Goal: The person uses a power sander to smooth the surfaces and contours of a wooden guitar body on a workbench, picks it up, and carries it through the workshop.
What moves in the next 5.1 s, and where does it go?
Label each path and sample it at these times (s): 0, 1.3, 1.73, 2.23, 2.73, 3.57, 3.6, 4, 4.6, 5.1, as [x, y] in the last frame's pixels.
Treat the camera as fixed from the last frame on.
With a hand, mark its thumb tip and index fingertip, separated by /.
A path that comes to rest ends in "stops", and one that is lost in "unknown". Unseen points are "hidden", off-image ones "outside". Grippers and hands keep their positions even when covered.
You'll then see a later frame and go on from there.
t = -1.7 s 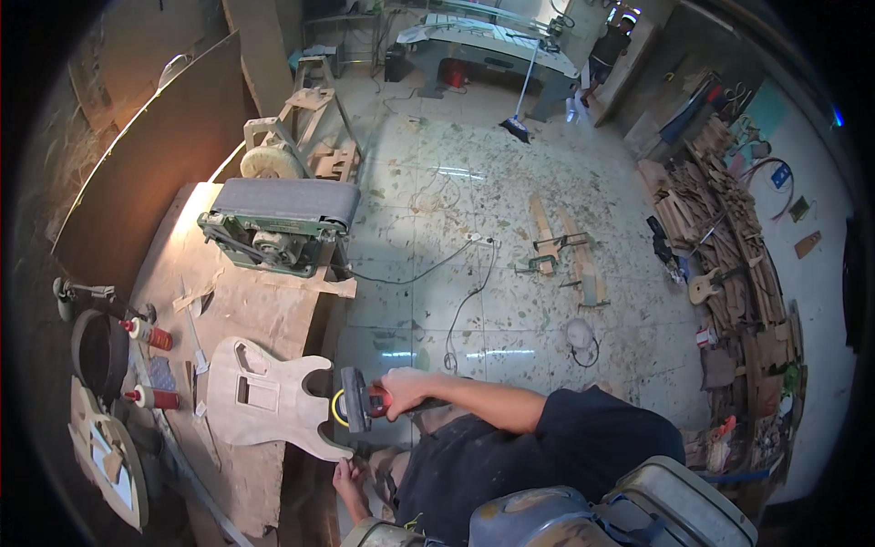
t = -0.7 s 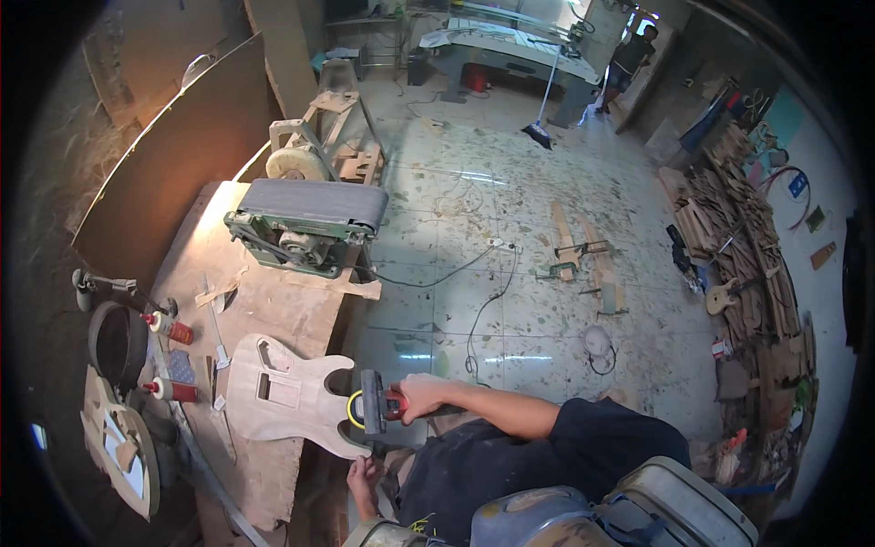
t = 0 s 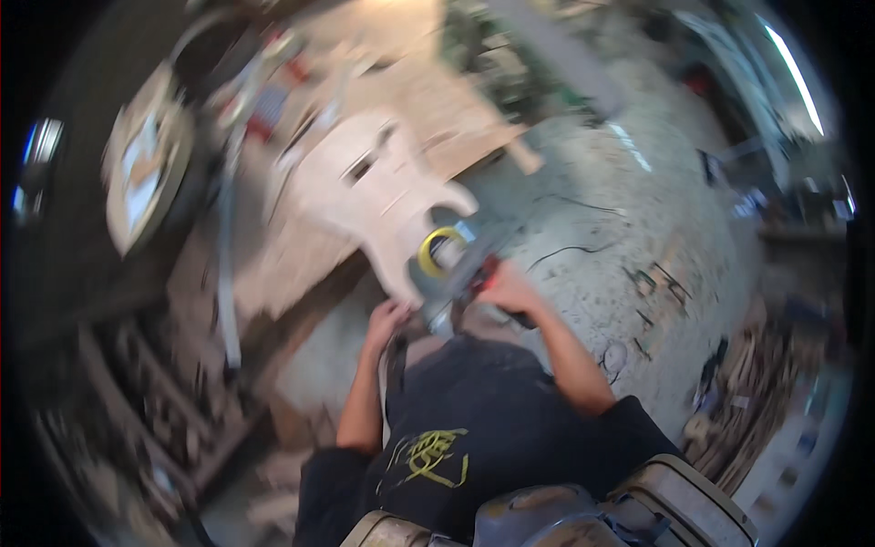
pale wooden guitar body: [376, 191] [376, 198] [374, 200] [375, 199] [376, 199] [375, 200] [375, 201] [374, 199] [370, 204] [350, 196]
red power sander with yellow pad: [473, 271] [457, 249] [460, 246] [456, 251] [455, 254] [458, 259] [458, 260] [456, 262] [475, 271] [542, 277]
left hand: [407, 303]/[411, 307] [414, 310]/[415, 317] [413, 311]/[415, 318] [413, 309]/[415, 316] [413, 308]/[416, 315] [413, 308]/[417, 315] [413, 308]/[416, 315] [414, 307]/[417, 314] [405, 301]/[410, 305] [323, 285]/[339, 280]
right hand: [475, 297]/[484, 280] [458, 274]/[464, 243] [460, 272]/[470, 244] [458, 277]/[466, 247] [457, 280]/[464, 250] [457, 284]/[464, 255] [457, 284]/[464, 255] [457, 286]/[464, 259] [475, 296]/[481, 268] [543, 282]/[533, 275]

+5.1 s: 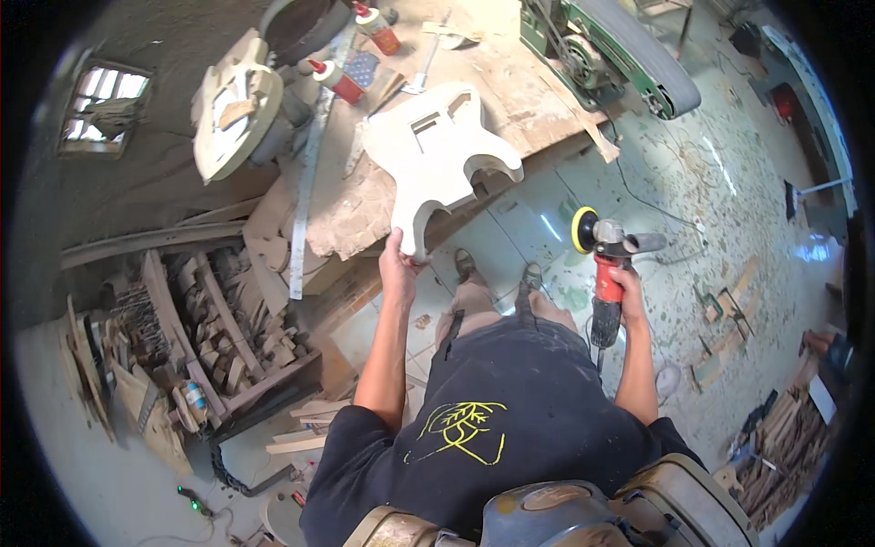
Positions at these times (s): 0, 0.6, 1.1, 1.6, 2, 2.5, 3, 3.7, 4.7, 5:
pale wooden guitar body: [435, 153] [406, 131] [396, 126] [387, 123] [391, 113] [406, 166] [419, 161] [415, 162] [410, 174] [402, 172]
red power sander with yellow pad: [610, 265] [618, 266] [593, 312] [577, 357] [575, 356] [564, 365] [576, 372] [609, 369] [590, 353] [542, 313]
left hand: [396, 230]/[414, 230] [330, 165]/[358, 178] [317, 143]/[348, 164] [306, 132]/[337, 152] [303, 121]/[323, 140] [382, 205]/[391, 202] [423, 215]/[405, 190] [445, 217]/[424, 188] [446, 267]/[429, 233] [496, 369]/[515, 339]
right hand: [610, 270]/[602, 262] [636, 268]/[613, 262] [606, 316]/[597, 304] [585, 362]/[580, 347] [579, 361]/[573, 349] [569, 367]/[560, 360] [576, 373]/[566, 365] [611, 366]/[602, 361] [603, 359]/[590, 346] [563, 328]/[550, 305]

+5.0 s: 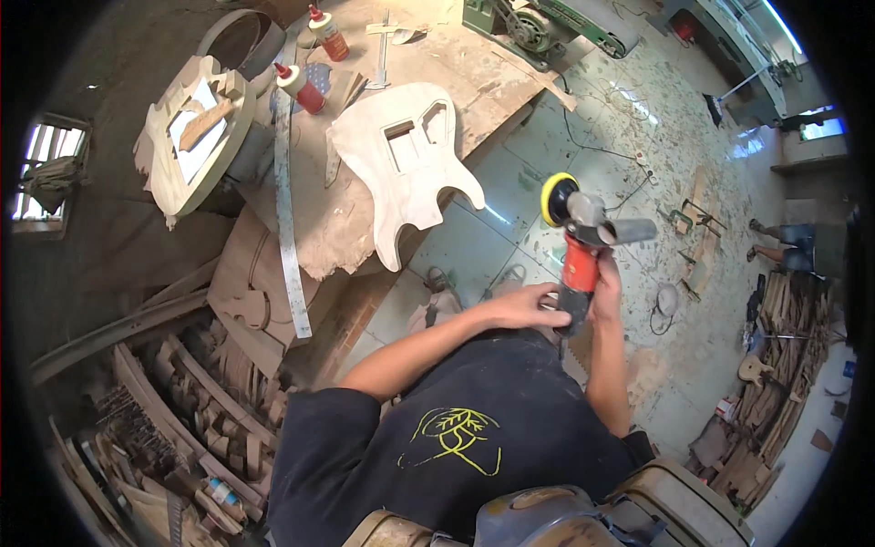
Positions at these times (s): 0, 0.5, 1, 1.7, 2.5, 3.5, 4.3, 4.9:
red power sander with yellow pad: [581, 248] [517, 238] [475, 269] [464, 244] [477, 254] [456, 239] stops
left hand: [563, 313]/[559, 286] [547, 313]/[542, 284] [453, 316]/[446, 323] [394, 269]/[399, 272] stops
right hand: [606, 251]/[583, 238] [537, 226]/[514, 231] [467, 290]/[477, 265] [457, 266]/[465, 239] [473, 272]/[477, 241] [457, 260]/[465, 232] stops

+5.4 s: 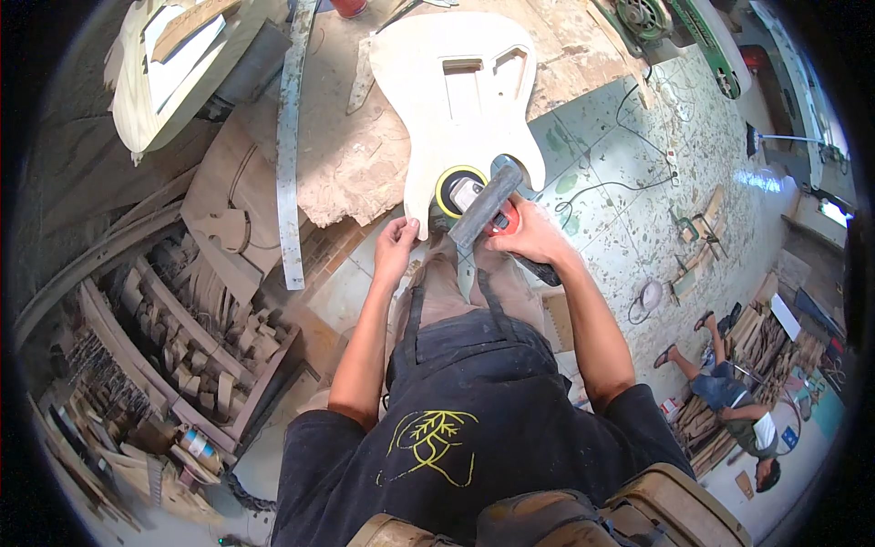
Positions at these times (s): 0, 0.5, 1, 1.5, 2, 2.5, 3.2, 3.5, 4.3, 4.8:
pale wooden guitar body: [458, 103] [458, 102] [457, 103] [457, 101] [457, 100] [456, 101] [458, 101] [456, 101] [462, 81] [465, 48]
red power sander with yellow pad: [495, 212] [495, 211] [493, 214] [490, 216] [493, 210] [493, 210] [488, 223] [500, 218] [593, 272] [607, 267]
left hand: [413, 217]/[417, 220] [413, 217]/[417, 220] [413, 217]/[417, 219] [413, 216]/[417, 219] [413, 216]/[417, 219] [412, 216]/[417, 218] [413, 215]/[416, 217] [411, 216]/[414, 219] [384, 161]/[387, 167] [337, 53]/[359, 64]
right hand: [491, 242]/[501, 209] [490, 243]/[501, 209] [488, 245]/[499, 210] [487, 248]/[498, 213] [490, 243]/[502, 209] [491, 242]/[503, 208] [486, 252]/[497, 217] [494, 249]/[505, 215] [578, 285]/[582, 265] [595, 278]/[598, 259]

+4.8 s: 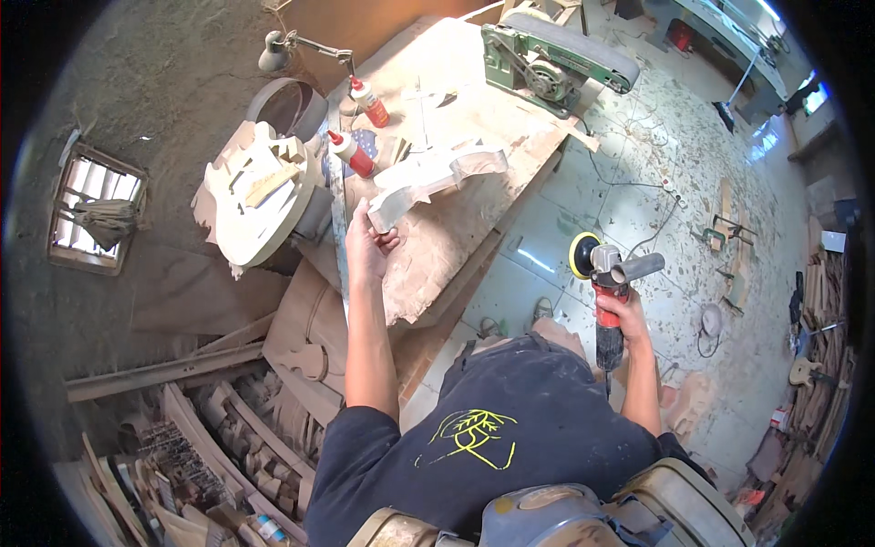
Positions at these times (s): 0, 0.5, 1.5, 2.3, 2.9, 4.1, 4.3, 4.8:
pale wooden guitar body: [432, 175] [439, 184] [462, 219] stops
red power sander with yellow pad: [608, 287] [596, 293] [539, 290] [532, 272] [524, 266] [519, 262] [518, 261] [528, 264]
left hand: [361, 198]/[378, 205] [375, 220]/[389, 224] [460, 309]/[448, 297] stops
right hand: [600, 299]/[601, 287] [583, 309]/[586, 291] [536, 312]/[544, 299] [534, 297]/[540, 283] [529, 288]/[534, 271] [525, 285]/[531, 268] [524, 284]/[529, 265] [535, 290]/[540, 270]

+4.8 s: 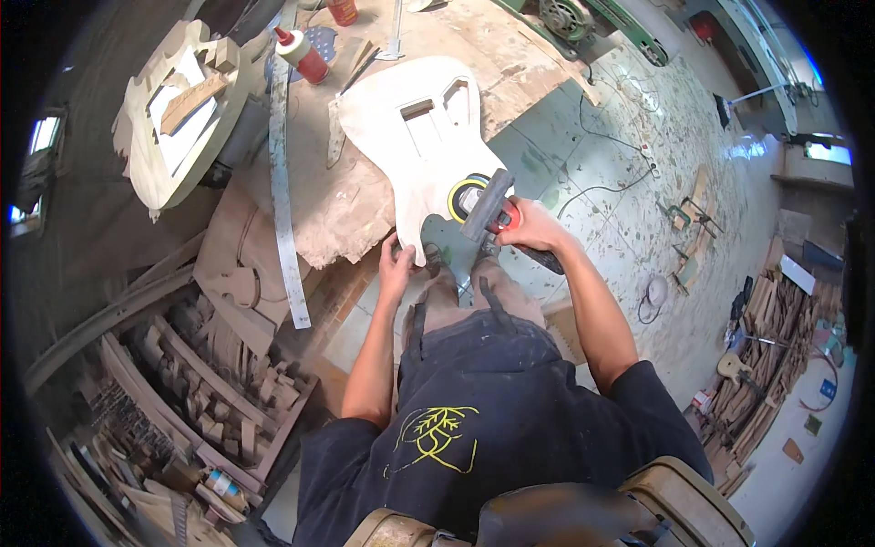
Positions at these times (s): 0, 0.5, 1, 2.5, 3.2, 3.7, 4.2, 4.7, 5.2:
pale wooden guitar body: [420, 141] [417, 135] [415, 127] [406, 114] [432, 52] [436, 47] [429, 49] [447, 51] [499, 36]
red power sander with yellow pad: [496, 212] [564, 269] [589, 276] [649, 286] [649, 293] [650, 271] [654, 268] [658, 282] [655, 274]
left hand: [410, 247]/[399, 233] [409, 230]/[418, 233] [369, 199]/[398, 210] [373, 156]/[381, 127] [349, 10]/outside [384, 9]/outside [394, 12]/outside [411, 16]/outside [497, 56]/[508, 22]
right hand: [500, 244]/[507, 220] [554, 279]/[554, 267] [606, 279]/[581, 269] [653, 288]/[643, 284] [650, 287]/[640, 288] [650, 270]/[641, 274] [653, 269]/[646, 272] [652, 282]/[647, 285] [649, 278]/[644, 281]

